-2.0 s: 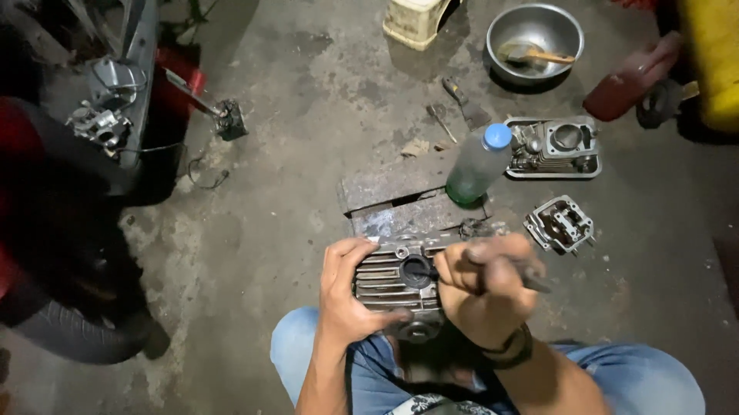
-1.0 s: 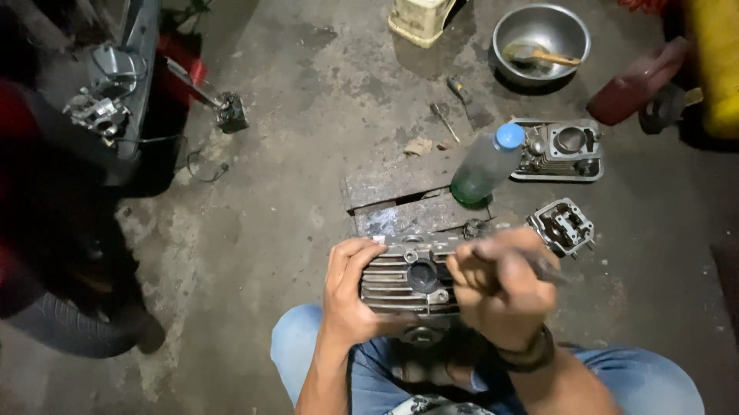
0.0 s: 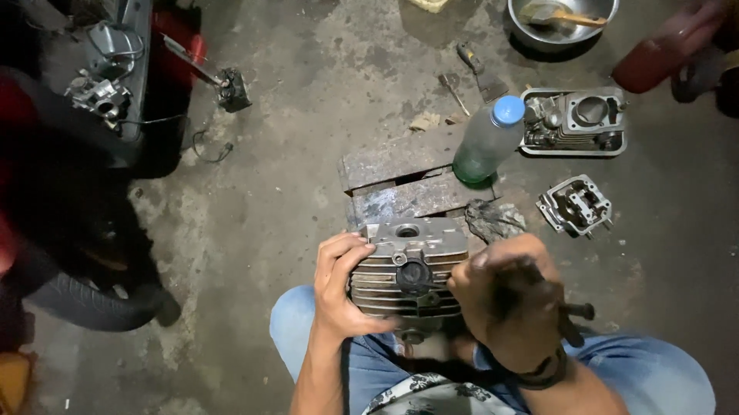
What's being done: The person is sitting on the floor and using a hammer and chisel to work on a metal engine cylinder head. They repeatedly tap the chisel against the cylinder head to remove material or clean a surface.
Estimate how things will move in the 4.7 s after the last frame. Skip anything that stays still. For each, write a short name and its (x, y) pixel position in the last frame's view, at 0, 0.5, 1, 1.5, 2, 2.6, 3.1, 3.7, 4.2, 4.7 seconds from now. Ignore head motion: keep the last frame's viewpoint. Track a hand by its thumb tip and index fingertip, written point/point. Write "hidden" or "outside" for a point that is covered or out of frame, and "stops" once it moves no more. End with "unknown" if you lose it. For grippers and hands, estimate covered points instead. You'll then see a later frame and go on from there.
finned metal cylinder head: (406, 280) (404, 282) (405, 280) (403, 277) (403, 278) (402, 273) (404, 273) (401, 273) (389, 272) (369, 269)
T-handle metal chisel tool: (543, 302) (514, 288) (513, 251) (515, 273) (497, 292) (505, 278) (529, 272) (507, 286) (506, 270) (462, 267)
left hand: (405, 305)/(370, 249) (408, 324)/(373, 249) (408, 321)/(374, 246) (408, 309)/(373, 242) (406, 319)/(373, 243) (404, 313)/(372, 236) (403, 314)/(372, 235) (401, 315)/(368, 237) (390, 310)/(356, 236) (367, 307)/(331, 242)
right hand: (544, 284)/(484, 271) (474, 266)/(432, 281) (474, 229)/(439, 253) (472, 243)/(442, 271) (462, 263)/(433, 284) (482, 255)/(439, 270) (510, 248)/(474, 268) (489, 268)/(452, 275) (463, 253)/(459, 272) (442, 243)/(407, 257)

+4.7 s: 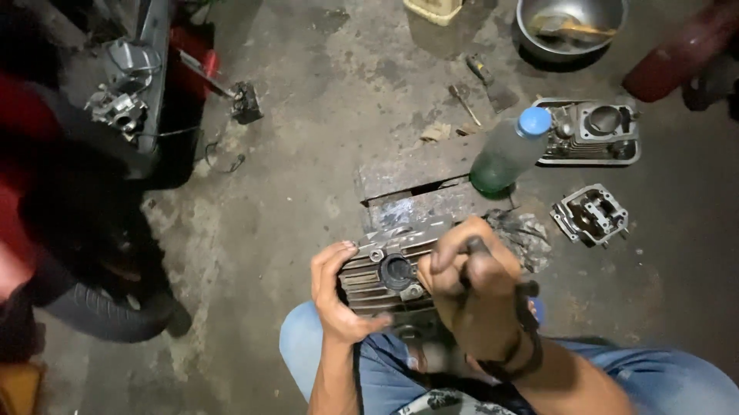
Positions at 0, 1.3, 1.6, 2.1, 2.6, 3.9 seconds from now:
T-handle metal chisel tool: (499, 279) (485, 287) (477, 280) (476, 269) (478, 288) (498, 282)
right hand: (479, 254)/(441, 268) (453, 255)/(432, 276) (444, 253)/(430, 269) (447, 249)/(425, 259) (454, 257)/(429, 282) (469, 245)/(449, 270)

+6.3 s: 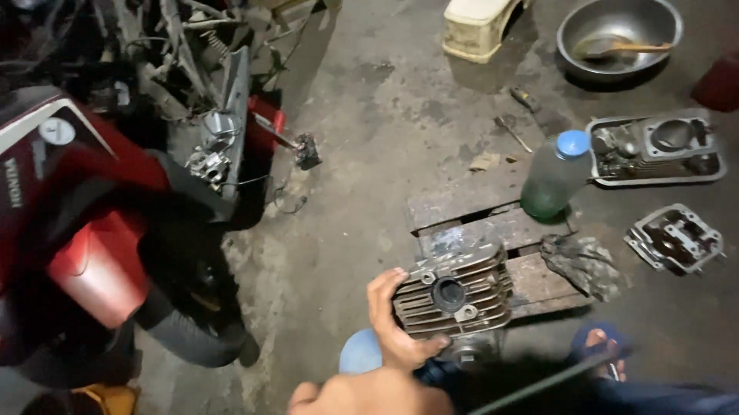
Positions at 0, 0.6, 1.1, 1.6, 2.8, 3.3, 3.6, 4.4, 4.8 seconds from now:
finned metal cylinder head: (453, 305) (454, 304) (463, 305) (442, 304) (430, 303) (433, 306) (431, 304) (461, 305) (480, 303)
T-handle metal chisel tool: (543, 384) (496, 233) (679, 323) (601, 331) (510, 297) (525, 311) (516, 300) (574, 306) (604, 308)
left hand: (446, 342)/(405, 279) (449, 332)/(408, 271) (466, 331)/(423, 269) (441, 343)/(402, 276) (434, 342)/(391, 277) (434, 335)/(393, 281) (437, 340)/(391, 280) (469, 345)/(421, 273) (486, 347)/(438, 273)
right hand: outside/(290, 392) (462, 219)/(474, 192) (670, 307)/(688, 263) (645, 320)/(608, 280) (487, 261)/(470, 256) (500, 285)/(482, 284) (482, 263)/(458, 273) (542, 262)/(524, 267) (568, 266)/(550, 266)

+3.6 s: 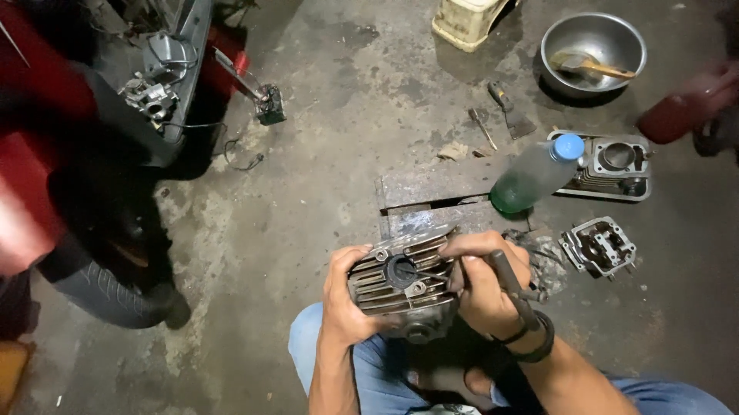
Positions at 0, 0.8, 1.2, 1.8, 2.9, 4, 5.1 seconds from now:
finned metal cylinder head: (404, 282) (436, 286) (456, 287) (449, 286) (447, 286) (461, 278) (482, 298)
T-handle metal chisel tool: (501, 288) (556, 298) (582, 302) (558, 313) (572, 289) (617, 314) (679, 336)
left hand: (406, 319)/(366, 254) (439, 326)/(399, 250) (456, 329)/(418, 253) (452, 314)/(420, 254) (452, 313)/(419, 251) (461, 302)/(427, 238) (497, 336)/(454, 246)
right hand: (472, 248)/(446, 256) (530, 254)/(514, 257) (553, 261)/(538, 258) (502, 286)/(494, 291) (557, 250)/(501, 271) (579, 271)/(521, 259) (636, 319)/(653, 294)

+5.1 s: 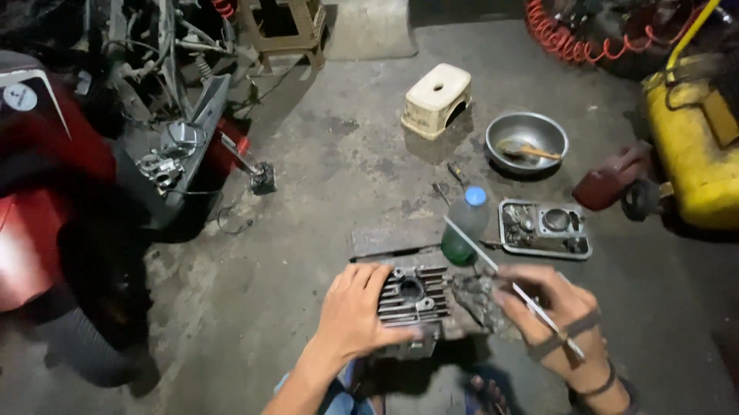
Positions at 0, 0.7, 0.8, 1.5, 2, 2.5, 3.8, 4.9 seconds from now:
finned metal cylinder head: (410, 303) (406, 297) (404, 296) (397, 297) (395, 296) (397, 290) (391, 305) (391, 304)
T-handle metal chisel tool: (525, 297) (481, 249) (480, 247) (470, 252) (491, 279) (506, 287) (483, 285) (482, 265)
left hand: (421, 330)/(389, 266) (415, 314)/(392, 262) (414, 312)/(390, 260) (406, 320)/(382, 261) (402, 316)/(379, 262) (414, 309)/(377, 259) (413, 332)/(381, 274) (416, 333)/(381, 277)
right hand: (499, 291)/(505, 271) (500, 250)/(495, 242) (504, 241)/(508, 232) (466, 248)/(447, 228) (444, 278)/(435, 273) (433, 284)/(438, 280) (420, 303)/(416, 294) (424, 285)/(424, 295)

